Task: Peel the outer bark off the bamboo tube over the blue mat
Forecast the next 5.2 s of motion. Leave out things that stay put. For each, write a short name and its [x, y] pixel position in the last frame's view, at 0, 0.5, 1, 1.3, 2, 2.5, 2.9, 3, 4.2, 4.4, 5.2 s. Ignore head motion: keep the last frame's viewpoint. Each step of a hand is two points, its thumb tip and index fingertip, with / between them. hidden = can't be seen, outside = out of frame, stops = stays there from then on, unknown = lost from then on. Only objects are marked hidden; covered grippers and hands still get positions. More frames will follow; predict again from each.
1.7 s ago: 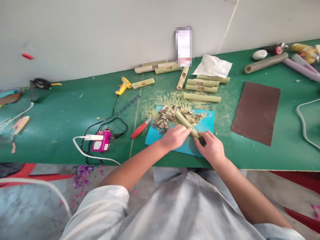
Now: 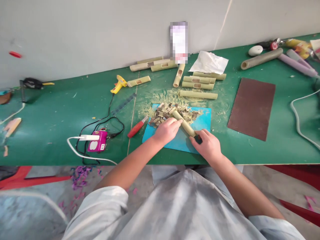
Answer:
left hand: [182, 131]/[186, 127] [184, 133]/[188, 129] [183, 133]/[187, 129] [183, 133]/[187, 128] [182, 129]/[185, 125] [182, 131]/[185, 127] [171, 113]/[172, 113] [168, 101]/[170, 104] [170, 70]/[172, 73] [175, 113]/[176, 114] [173, 119]/[175, 119]

